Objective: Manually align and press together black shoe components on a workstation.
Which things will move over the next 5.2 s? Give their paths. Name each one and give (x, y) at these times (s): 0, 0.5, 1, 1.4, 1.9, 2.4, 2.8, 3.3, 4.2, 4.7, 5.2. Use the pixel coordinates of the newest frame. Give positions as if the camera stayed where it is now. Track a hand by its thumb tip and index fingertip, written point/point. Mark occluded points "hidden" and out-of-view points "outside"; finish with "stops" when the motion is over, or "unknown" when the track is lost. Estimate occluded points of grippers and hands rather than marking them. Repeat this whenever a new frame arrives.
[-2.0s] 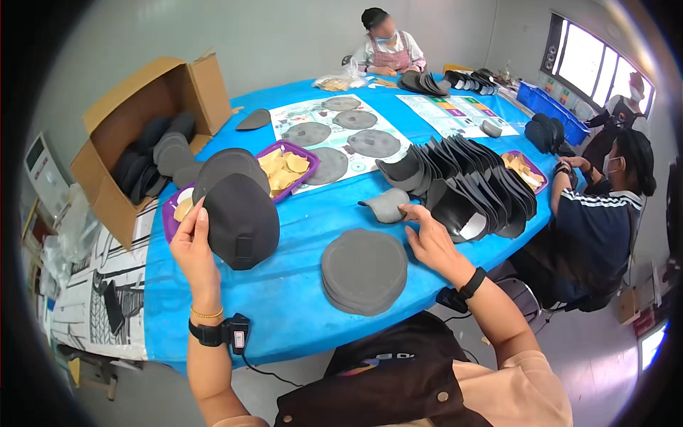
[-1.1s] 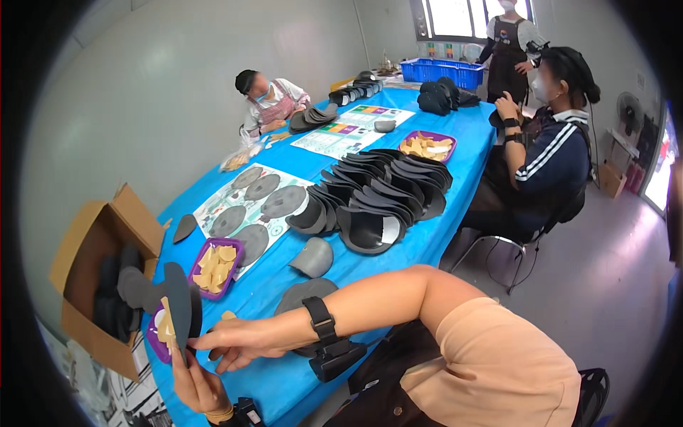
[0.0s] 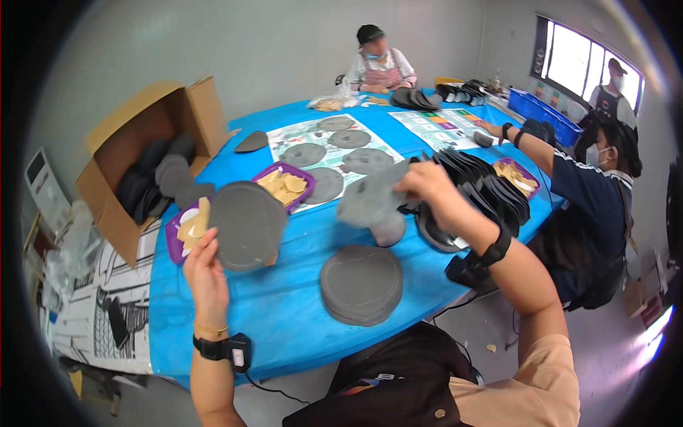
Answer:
round grey foam pad with chalk marks: (246, 225) (279, 284) (284, 294) (286, 296) (284, 297) (281, 299) (279, 297) (279, 289) (350, 293) (354, 293) (362, 295)
dark foam pad with mottled grey side: (374, 199) (318, 163) (271, 127) (261, 145) (271, 168) (262, 176) stops
stack of round grey foam pads: (361, 284) (361, 284) (361, 284) (361, 284) (361, 284) (361, 284) (361, 284) (359, 276) (358, 305) (357, 301) (366, 301)
left hand: (209, 239)/(209, 226) (263, 256)/(269, 250) (281, 266)/(289, 261) (290, 264)/(298, 260) (290, 263)/(297, 261) (289, 265)/(295, 262) (281, 267)/(287, 262) (271, 257)/(276, 251) (316, 269)/(319, 259) (320, 291)/(305, 274) (352, 302)/(339, 276)
right hand: (396, 182)/(391, 190) (331, 133)/(325, 143) (276, 110)/(272, 123) (260, 140)/(258, 147) (274, 149)/(277, 150) (269, 155)/(275, 151) (265, 156)/(278, 153) (381, 258)/(377, 237) (387, 291)/(381, 263) (392, 282)/(387, 257) (392, 226)/(399, 199)

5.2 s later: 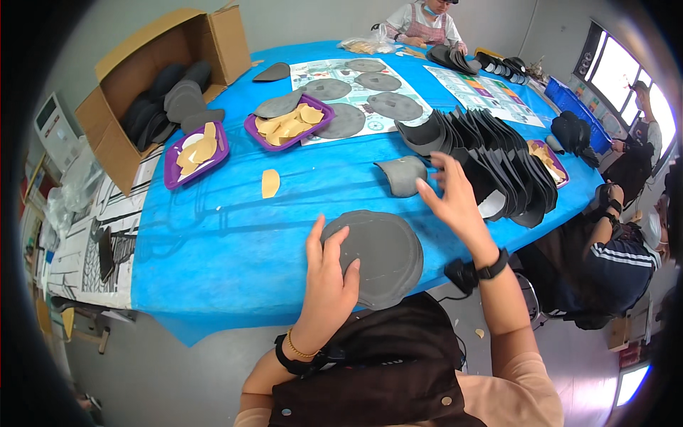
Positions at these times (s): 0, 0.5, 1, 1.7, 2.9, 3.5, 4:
curved black plastic cap with grey outside: (402, 175) (404, 167) (402, 206) (381, 267) (369, 257) (364, 259) (363, 257)
left hand: (353, 262)/(344, 229) (348, 258)/(337, 232) (335, 237)/(319, 229) (343, 272)/(331, 286) (340, 253)/(324, 263) (335, 260)/(323, 266) (334, 257)/(324, 263)
right hand: (413, 185)/(426, 157) (392, 176)/(411, 127) (439, 163)/(384, 161) (437, 242)/(376, 213) (410, 244)/(406, 228) stops

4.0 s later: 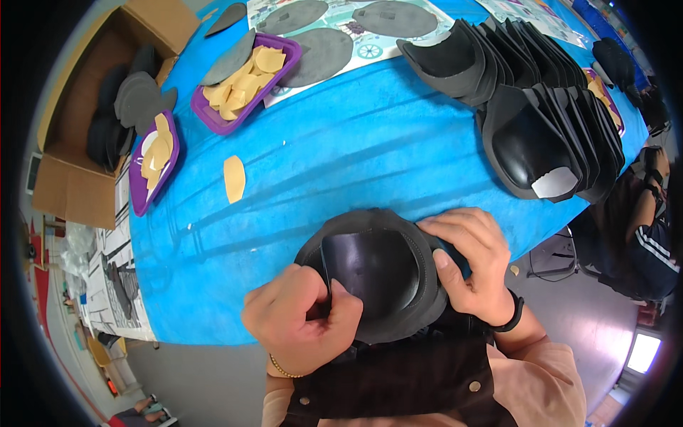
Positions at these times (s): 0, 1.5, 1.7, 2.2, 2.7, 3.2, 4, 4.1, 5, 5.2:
curved black plastic cap with grey outside: (369, 273) (227, 290) (239, 289) (257, 278) (276, 270) (318, 273) (299, 275) (270, 267) (220, 321) (226, 325)
left hand: (327, 289)/(311, 311) (196, 301)/(209, 330) (208, 296)/(219, 327) (228, 297)/(240, 319) (239, 285)/(248, 307) (271, 283)/(277, 302) (255, 300)/(262, 303) (239, 292)/(249, 297) (230, 306)/(249, 307) (231, 312)/(253, 309)
right hand: (433, 252)/(431, 227) (422, 291)/(421, 263) (433, 290)/(433, 264) (431, 280)/(426, 252) (441, 274)/(437, 249) (423, 285)/(424, 255) (412, 298)/(436, 271) (413, 297)/(437, 268) (436, 243)/(424, 211) (435, 248)/(426, 213)

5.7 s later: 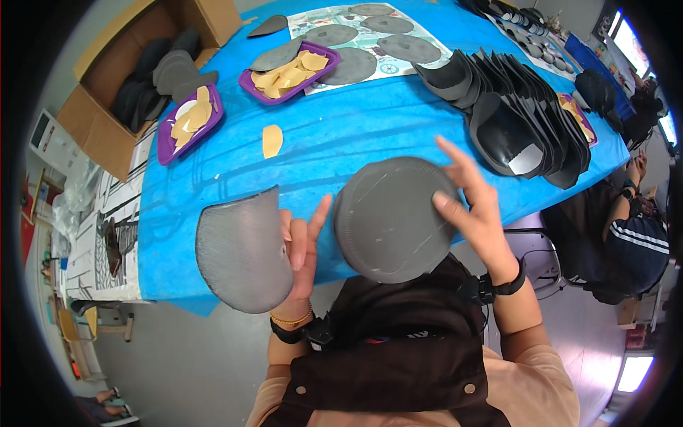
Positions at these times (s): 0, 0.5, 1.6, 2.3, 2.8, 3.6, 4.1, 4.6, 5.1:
round grey foam pad with chalk marks: (396, 218) (520, 91) (408, 120) (511, 117) (421, 206) (393, 242) (385, 248) (382, 221) (364, 221)
curved black plastic cap with grey outside: (243, 251) (237, 265) (233, 273) (231, 276) (231, 274) (233, 276) (239, 271) (295, 229) (349, 193)
left hand: (258, 237)/(275, 236) (250, 242)/(267, 251) (246, 249)/(261, 252) (242, 251)/(257, 255) (244, 245)/(260, 253) (246, 248)/(261, 253) (249, 246)/(265, 247) (257, 242)/(268, 214) (316, 192)/(318, 221)
right hand: (432, 201)/(430, 151) (522, 73)/(498, 52) (441, 87)/(426, 75) (461, 65)/(467, 82) (383, 149)/(349, 137) (351, 248)/(348, 247) (345, 213)/(314, 206) (421, 202)/(418, 165) (398, 224)/(414, 173)

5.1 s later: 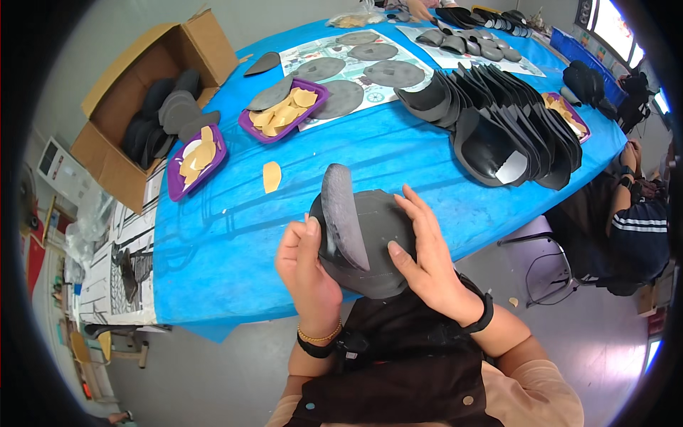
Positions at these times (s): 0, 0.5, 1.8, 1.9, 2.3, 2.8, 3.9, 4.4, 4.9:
round grey foam pad with chalk marks: (380, 241) (380, 241) (380, 241) (380, 241) (380, 241) (380, 241) (398, 233) (382, 212) (374, 206)
curved black plastic cap with grey outside: (339, 220) (375, 234) (377, 240) (377, 239) (379, 238) (375, 240) (365, 239) (371, 243) (375, 225)
left hand: (310, 221)/(313, 248) (328, 223)/(322, 245) (344, 235)/(337, 254) (345, 234)/(338, 253) (347, 234)/(341, 251) (344, 233)/(337, 252) (324, 232)/(314, 248) (334, 240)/(326, 255) (351, 222)/(341, 238)
right hand: (390, 245)/(400, 196) (428, 208)/(421, 194) (424, 229)/(420, 209) (423, 229)/(420, 209) (424, 229)/(419, 209) (423, 229)/(420, 208) (423, 227)/(421, 224) (420, 229)/(420, 226) (417, 221)/(418, 218)

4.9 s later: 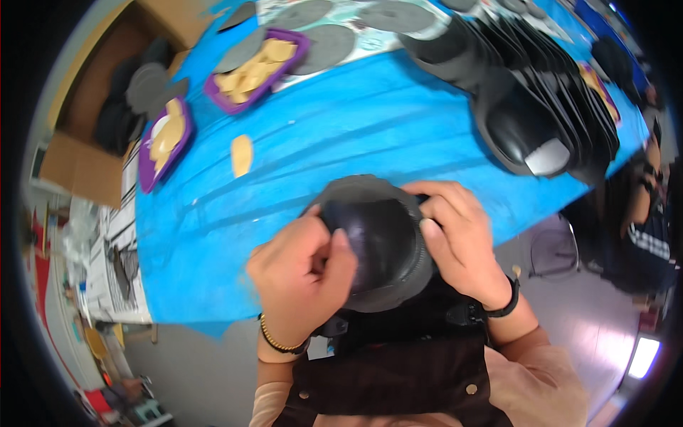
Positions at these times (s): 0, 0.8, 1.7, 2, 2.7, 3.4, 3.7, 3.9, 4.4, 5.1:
round grey foam pad with chalk marks: (371, 201) (441, 72) (305, 127) (317, 127) (331, 119) (317, 139) stops
curved black plastic cap with grey outside: (369, 239) (394, 114) (323, 171) (338, 185) (367, 221) (329, 188) (334, 189) (336, 189) (335, 186) (345, 186)
left hand: (339, 233)/(325, 258) (327, 90)/(302, 100) (290, 165)/(263, 174) (294, 199)/(290, 208) (323, 264)/(324, 276) (292, 190)/(267, 206) (294, 190)/(272, 209) (296, 190)/(275, 209) (295, 188)/(274, 207) (308, 188)/(290, 206)
right hand: (425, 224)/(427, 219) (458, 16)/(408, 22) (347, 102)/(309, 102) (354, 84)/(324, 95) (371, 64)/(344, 81) (351, 72)/(316, 110) unknown

